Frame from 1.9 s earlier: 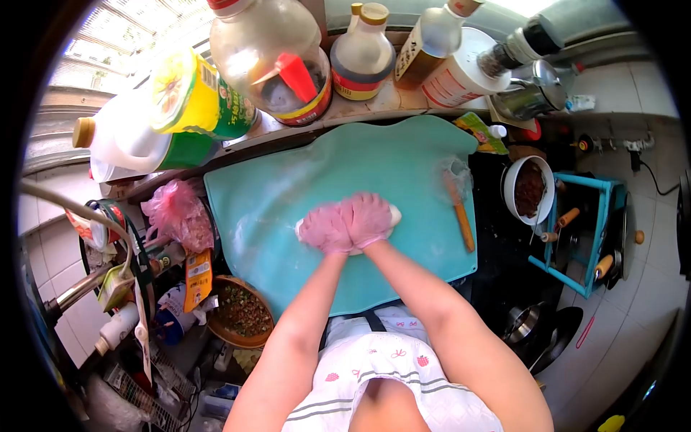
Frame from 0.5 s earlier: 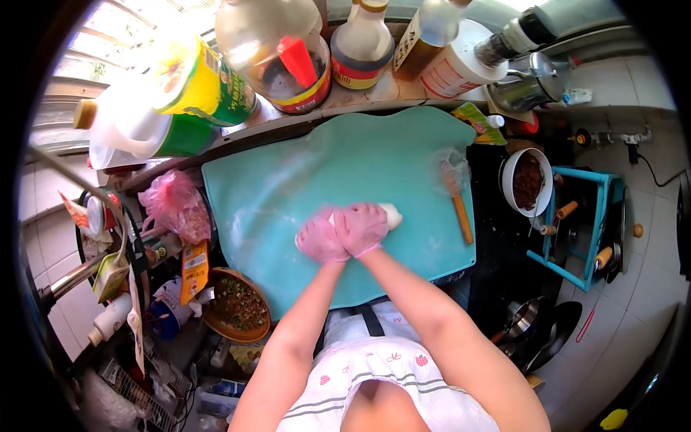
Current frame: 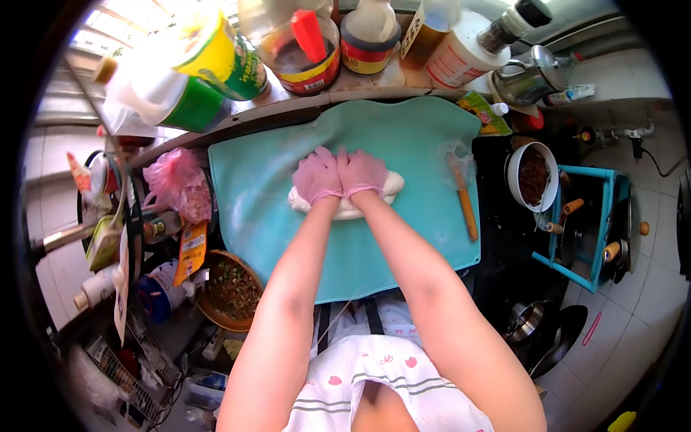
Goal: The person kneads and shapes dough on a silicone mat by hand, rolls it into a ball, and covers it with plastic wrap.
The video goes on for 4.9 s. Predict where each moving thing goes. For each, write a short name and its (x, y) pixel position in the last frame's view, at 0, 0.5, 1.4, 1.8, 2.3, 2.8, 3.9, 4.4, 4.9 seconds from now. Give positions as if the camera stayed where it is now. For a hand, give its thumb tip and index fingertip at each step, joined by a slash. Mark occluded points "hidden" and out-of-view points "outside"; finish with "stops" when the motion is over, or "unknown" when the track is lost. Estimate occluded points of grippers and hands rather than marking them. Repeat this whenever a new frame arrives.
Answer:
white dough: (347, 198) (347, 237) (347, 213) (344, 228) (347, 240) (344, 219) (343, 228) (338, 210) (339, 246)
left hand: (332, 153)/(326, 164) (338, 211)/(334, 222) (342, 169)/(339, 176) (335, 180)/(331, 193) (349, 239)/(334, 241) (339, 180)/(327, 189) (343, 213)/(334, 220) (336, 165)/(329, 169) (337, 227)/(327, 235)
right hand: (342, 154)/(348, 167) (354, 226)/(359, 227) (347, 168)/(354, 172) (340, 193)/(349, 202) (347, 240)/(354, 239) (338, 181)/(344, 184) (334, 216)/(343, 222) (338, 158)/(342, 168) (337, 228)/(348, 231)

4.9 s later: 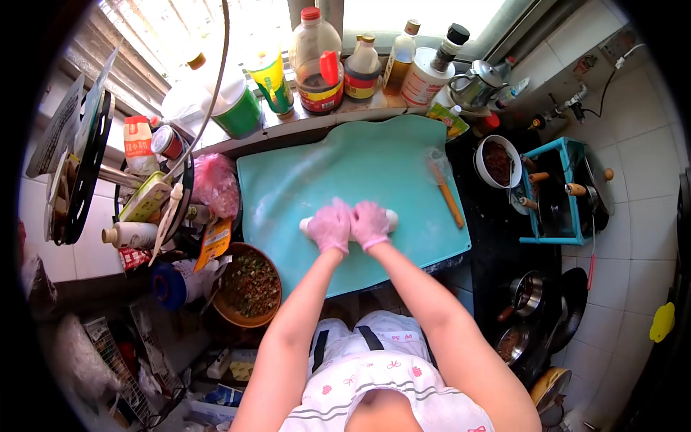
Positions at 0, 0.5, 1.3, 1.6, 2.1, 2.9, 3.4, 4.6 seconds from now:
white dough: (349, 225) (349, 229) (345, 205) (352, 208) (357, 234) (352, 246) (348, 229) (351, 233)
left hand: (348, 204)/(339, 217) (348, 227)/(339, 236) (303, 184)/(298, 187) (332, 209)/(317, 206) (355, 187)/(350, 177) (345, 208)/(340, 199) (333, 170)/(324, 168) (340, 178)/(331, 187)
right hand: (347, 209)/(355, 216) (343, 220)/(350, 223) (365, 174)/(368, 171) (375, 209)/(387, 189) (371, 258)/(379, 260) (341, 198)/(345, 208) (333, 166)/(340, 174) (340, 182)/(343, 182)

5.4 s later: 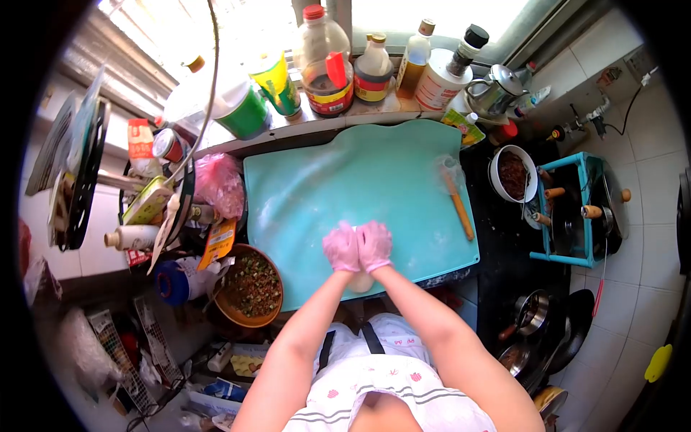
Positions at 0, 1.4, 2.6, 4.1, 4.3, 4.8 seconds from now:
white dough: (360, 262) (356, 262) (350, 239) (352, 236) (353, 254) (357, 242)
left hand: (354, 229)/(348, 230) (353, 229)/(343, 239) (342, 200)/(340, 189) (339, 200)/(337, 195) (345, 220)/(344, 223) (352, 221)/(341, 229)
right hand: (357, 231)/(362, 233) (354, 230)/(361, 234) (345, 199)/(349, 182) (344, 199)/(352, 191) (353, 225)/(359, 233) (351, 225)/(358, 226)

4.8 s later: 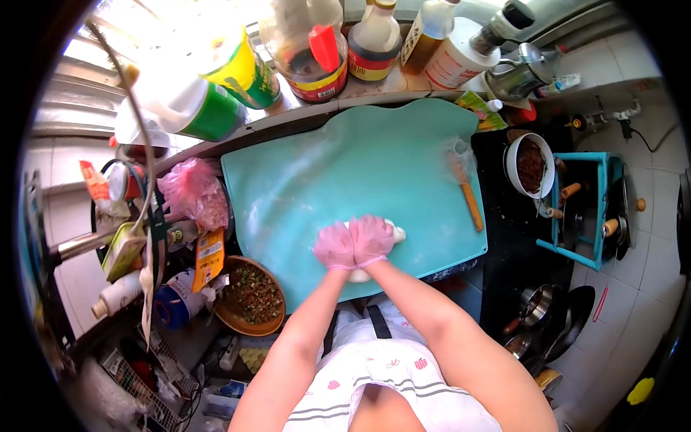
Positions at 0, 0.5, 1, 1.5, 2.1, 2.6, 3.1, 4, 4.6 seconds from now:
white dough: (360, 245) (351, 226) (353, 259) (358, 249) (355, 232) (357, 253) (358, 247) (355, 243) (360, 247)
left hand: (352, 222)/(340, 231) (337, 181)/(326, 182) (342, 225)/(342, 228) (358, 239)/(344, 243) (352, 198)/(347, 200) (342, 230)/(338, 226) (349, 228)/(337, 233) (333, 208)/(330, 214) (354, 233)/(345, 244)
right hand: (352, 226)/(359, 226) (343, 175)/(349, 180) (350, 238)/(355, 233) (356, 240)/(364, 238) (344, 196)/(350, 194) (354, 227)/(357, 229) (346, 233)/(351, 230) (338, 209)/(344, 211) (355, 232)/(361, 232)

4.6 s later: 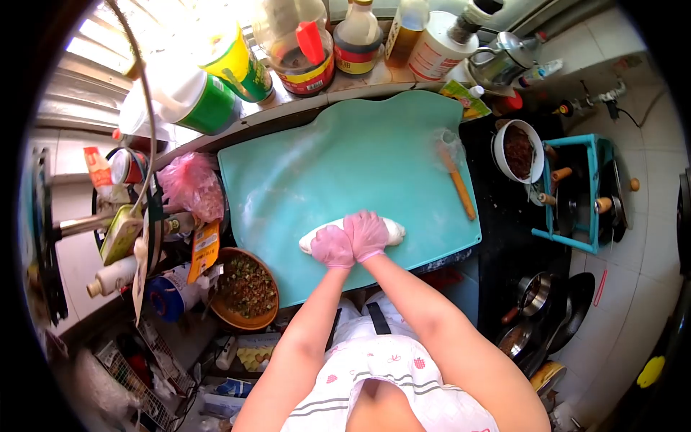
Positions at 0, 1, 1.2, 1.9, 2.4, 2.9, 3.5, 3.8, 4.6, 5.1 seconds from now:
white dough: (352, 235) (347, 231) (352, 245) (346, 214) (343, 213) (347, 239) (342, 206) (342, 203) (346, 230) (344, 209)
left hand: (345, 222)/(337, 233) (334, 201)/(329, 206) (350, 242)/(341, 251) (338, 184)/(332, 199) (336, 179)/(333, 182) (342, 234)/(337, 242) (318, 171)/(322, 180) (317, 159)/(320, 169) (343, 219)/(331, 233) (331, 171)/(327, 184)
right hand: (347, 221)/(353, 222) (341, 204)/(348, 210) (350, 245)/(356, 250) (334, 189)/(343, 192) (336, 175)/(342, 171) (346, 236)/(352, 239) (336, 165)/(342, 170) (333, 154)/(339, 159) (340, 224)/(348, 230) (332, 171)/(338, 178)

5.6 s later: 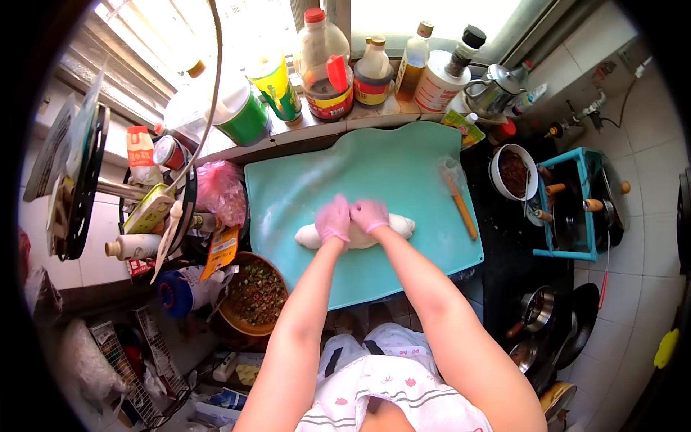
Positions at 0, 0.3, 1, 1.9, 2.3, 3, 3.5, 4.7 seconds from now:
white dough: (355, 231) (358, 252) (354, 230) (357, 253) (356, 242) (353, 229) (355, 226) (363, 254)
left hand: (346, 198)/(342, 211) (355, 249)/(348, 261) (343, 204)/(338, 216) (357, 242)/(348, 247) (353, 231)/(346, 239) (343, 190)/(341, 198) (318, 226)/(311, 229) (356, 199)/(354, 197)
right hand: (348, 204)/(354, 211) (353, 251)/(361, 257) (344, 197)/(351, 211) (355, 245)/(363, 251) (350, 232)/(357, 236) (353, 188)/(356, 194) (382, 244)/(397, 210) (348, 199)/(354, 189)

